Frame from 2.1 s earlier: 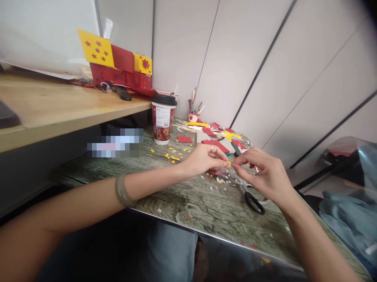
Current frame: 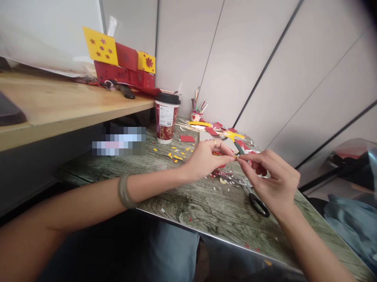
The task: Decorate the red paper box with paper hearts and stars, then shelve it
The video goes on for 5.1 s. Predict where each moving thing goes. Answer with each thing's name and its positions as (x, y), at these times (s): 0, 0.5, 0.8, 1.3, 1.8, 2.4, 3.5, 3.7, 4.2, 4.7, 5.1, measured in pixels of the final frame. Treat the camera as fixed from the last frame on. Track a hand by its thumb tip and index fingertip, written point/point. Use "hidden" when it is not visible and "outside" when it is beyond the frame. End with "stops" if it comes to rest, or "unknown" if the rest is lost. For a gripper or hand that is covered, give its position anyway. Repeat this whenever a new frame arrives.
small layered paper heart: (236, 157) (236, 157) (237, 157) (236, 158) (237, 159) (235, 157) (234, 159) (234, 159) (237, 162) (237, 162) (242, 162)
left hand: (236, 158)/(232, 158) (236, 158)/(233, 158) (236, 157)/(233, 158) (236, 158)/(233, 158) (237, 160)/(235, 158) (233, 157)/(234, 156) (231, 158)/(233, 157) (231, 158)/(234, 158) (237, 160)/(235, 158) (237, 162)/(234, 161) (235, 162)/(238, 166)
right hand: (243, 162)/(241, 159) (243, 160)/(240, 158) (242, 160)/(239, 156) (240, 160)/(237, 157) (242, 160)/(239, 160) (239, 162)/(237, 163) (238, 162)/(234, 165) (239, 162)/(234, 165) (243, 161)/(239, 163) (242, 163)/(239, 165) (248, 157)/(247, 163)

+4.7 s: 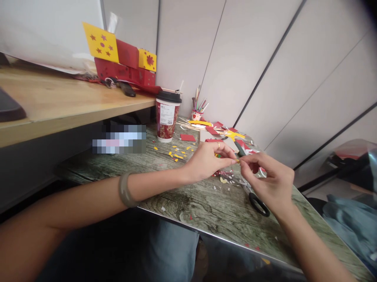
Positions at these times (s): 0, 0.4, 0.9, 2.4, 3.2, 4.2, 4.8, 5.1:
red paper box decorated with hearts and stars: (219, 155) (219, 155) (219, 155) (217, 152) (229, 148) (228, 148) (230, 145) (232, 145)
small layered paper heart: (238, 161) (244, 162) (254, 155) (241, 154) (241, 156) (239, 156) (249, 153) (243, 151)
left hand: (238, 162)/(236, 161) (236, 162)/(240, 165) (236, 154)/(234, 151) (212, 159)/(217, 142) (227, 152)/(223, 137) (227, 154)/(222, 135) (227, 151)/(222, 133) (230, 151)/(225, 132)
right hand: (243, 163)/(240, 165) (249, 157)/(248, 162) (254, 157)/(256, 153) (244, 155)/(243, 155) (242, 157)/(242, 161) (240, 158)/(241, 163) (253, 154)/(252, 154) (245, 157)/(245, 153)

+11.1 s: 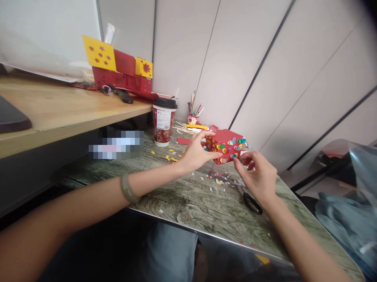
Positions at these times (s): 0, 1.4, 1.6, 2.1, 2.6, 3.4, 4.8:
small layered paper heart: (234, 156) (226, 160) (227, 158) (225, 151) (227, 160) (237, 163) hidden
left hand: (222, 155)/(215, 136) (216, 148)/(212, 133) (216, 147)/(214, 133) (213, 141)/(209, 135) (208, 146)/(213, 132) (217, 166)/(225, 129) (210, 156)/(228, 149)
right hand: (237, 159)/(241, 159) (230, 165)/(232, 144) (230, 165)/(231, 146) (226, 164)/(237, 146) (233, 166)/(253, 139) (227, 169)/(249, 139) (234, 161)/(252, 136)

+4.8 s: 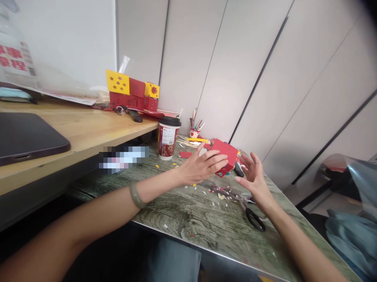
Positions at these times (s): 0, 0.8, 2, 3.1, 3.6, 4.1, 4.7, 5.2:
red paper box decorated with hearts and stars: (223, 157) (230, 160) (220, 147) (209, 78) (181, 60) (177, 63) (175, 61) (186, 58)
left hand: (211, 171)/(228, 164) (222, 178)/(216, 145) (204, 161)/(212, 140) (209, 92)/(206, 89) (177, 73)/(178, 74) (161, 72)/(176, 77) (182, 76)/(159, 67) (199, 73)/(170, 68)
right hand: (234, 176)/(250, 152) (239, 177)/(232, 162) (225, 158)/(230, 138) (213, 106)/(229, 65) (244, 154)/(261, 137) (233, 143)/(245, 128) (191, 88)/(211, 71) (189, 45)/(202, 40)

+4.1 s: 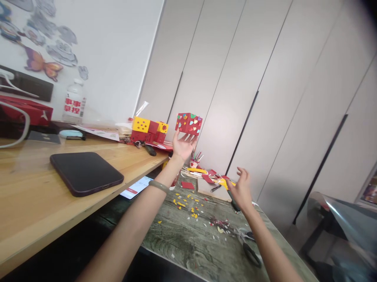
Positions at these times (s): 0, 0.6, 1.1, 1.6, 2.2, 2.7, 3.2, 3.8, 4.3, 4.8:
red paper box decorated with hearts and stars: (189, 124) (188, 123) (197, 126) (198, 126) (197, 126) (213, 125) (203, 125) (210, 132) (244, 156) (227, 180)
left hand: (179, 128)/(188, 131) (192, 132)/(177, 124) (204, 134)/(185, 127) (206, 138)/(185, 127) (194, 139)/(193, 131) unknown
right hand: (227, 178)/(236, 167) (198, 141)/(210, 131) (200, 125)/(206, 121) (209, 126)/(213, 122) (195, 139)/(212, 113) (208, 139)/(235, 121) (217, 136)/(226, 126) (212, 133)/(220, 126) (258, 158)/(242, 145) (249, 182)/(245, 178)

